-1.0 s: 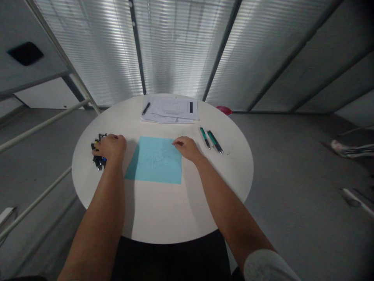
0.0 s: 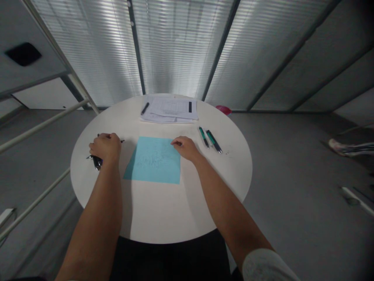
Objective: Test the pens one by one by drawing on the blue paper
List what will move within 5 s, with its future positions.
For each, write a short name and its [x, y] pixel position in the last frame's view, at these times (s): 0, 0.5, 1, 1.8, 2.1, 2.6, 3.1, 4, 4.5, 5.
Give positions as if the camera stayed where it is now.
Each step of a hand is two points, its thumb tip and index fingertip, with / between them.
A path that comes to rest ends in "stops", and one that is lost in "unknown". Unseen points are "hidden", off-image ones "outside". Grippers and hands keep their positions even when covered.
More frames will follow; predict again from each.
white pen with black grip: [106, 149] [136, 142] [153, 144] [164, 132] [164, 134] stops
left hand: [111, 137]/[109, 137] [146, 134]/[148, 137] [160, 137]/[164, 141] [148, 129]/[150, 131] [149, 131]/[149, 132] [151, 133]/[150, 135] stops
right hand: [176, 145]/[171, 146] [174, 143]/[170, 143] [161, 148]/[162, 153] [177, 136]/[177, 139] [177, 137]/[177, 140] [180, 131]/[181, 138] [184, 128]/[179, 132] [182, 134]/[179, 132] [181, 133]/[180, 132] [181, 131]/[180, 132]

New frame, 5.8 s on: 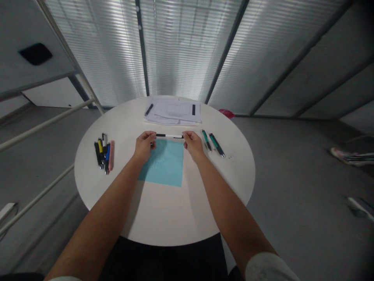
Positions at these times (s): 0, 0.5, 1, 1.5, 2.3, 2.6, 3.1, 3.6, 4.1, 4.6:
right hand: [183, 133]/[183, 135] [184, 134]/[181, 136] [182, 134]/[181, 137] [183, 134]/[181, 136] [182, 133]/[181, 137] [181, 135]/[181, 136] [180, 137]/[181, 133] [183, 134]/[180, 135] [180, 137]/[180, 135] [182, 141]/[181, 134]

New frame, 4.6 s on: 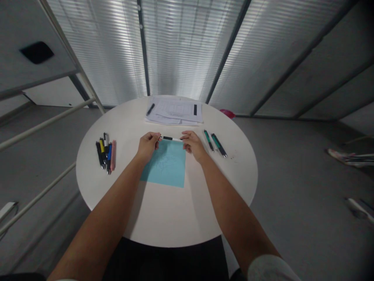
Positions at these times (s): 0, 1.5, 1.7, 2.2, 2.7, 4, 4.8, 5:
left hand: [161, 134]/[159, 140] [162, 145]/[163, 142] [161, 143]/[163, 138] [162, 137]/[162, 138] [154, 131]/[152, 133] [150, 134]/[149, 134] stops

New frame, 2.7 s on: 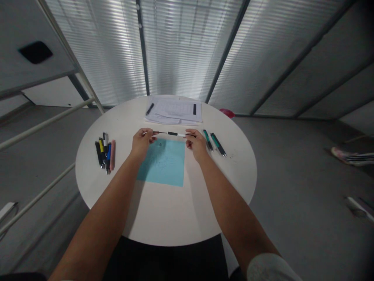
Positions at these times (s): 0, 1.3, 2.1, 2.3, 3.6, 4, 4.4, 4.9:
white pen with black grip: [182, 135] hidden hidden hidden [176, 140] stops
thin pen ink refill: [160, 133] [155, 134] [155, 134] [157, 135] [168, 136] [168, 140] [169, 142] [170, 144]
left hand: [153, 130]/[152, 132] [150, 134]/[148, 134] [150, 133]/[149, 134] [153, 133]/[151, 134] [155, 134]/[156, 134] [157, 139]/[158, 138] [157, 139]/[159, 139] [143, 134]/[145, 131]

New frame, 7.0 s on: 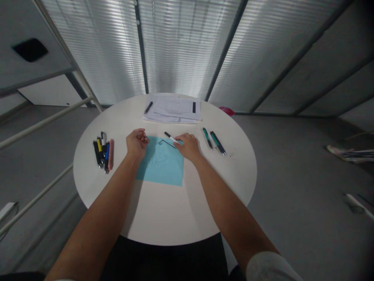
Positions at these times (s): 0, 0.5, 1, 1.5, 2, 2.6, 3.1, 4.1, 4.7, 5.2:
white pen with black grip: [174, 140] [177, 136] [187, 130] [178, 145] [178, 145] [180, 145] [183, 142] [181, 145] stops
left hand: [142, 134]/[142, 131] [143, 134]/[143, 130] [142, 134]/[143, 131] [143, 134]/[143, 131] [143, 134]/[143, 131] [143, 134]/[144, 131] [145, 134]/[146, 132] [170, 143]/[172, 143] [167, 137]/[165, 135] [166, 136]/[165, 135]
right hand: [175, 142]/[175, 140] [180, 137]/[179, 136] [188, 134]/[186, 127] [176, 145]/[169, 140] [176, 147]/[169, 143] [177, 146]/[170, 144] [179, 142]/[173, 138] [173, 141]/[169, 136] [171, 140]/[171, 135] [175, 141]/[168, 133]

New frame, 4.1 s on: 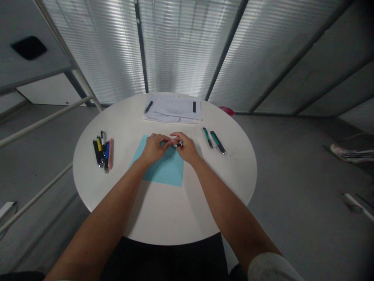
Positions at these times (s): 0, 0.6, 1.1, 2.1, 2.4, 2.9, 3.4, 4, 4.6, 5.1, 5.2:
thin pen ink refill: [169, 143] [169, 143] [169, 143] [169, 143] [169, 143] [169, 143] [168, 142] [166, 142] [166, 135] [160, 132] [160, 133]
left hand: [171, 143]/[172, 142] [167, 136]/[166, 134] [166, 135]/[165, 134] [169, 139]/[170, 136] [169, 138]/[168, 138] [167, 143]/[171, 135] [158, 136]/[162, 135] [155, 136]/[159, 137] [164, 135]/[166, 140] [160, 129]/[163, 133] [160, 129]/[163, 133]
right hand: [173, 140]/[170, 136] [171, 140]/[171, 135] [175, 141]/[168, 133] [171, 141]/[168, 139] [171, 141]/[168, 139] [174, 137]/[171, 135] [171, 141]/[174, 139] [172, 145]/[173, 145] [173, 137]/[171, 137] [170, 140]/[170, 141] [170, 140]/[170, 142]

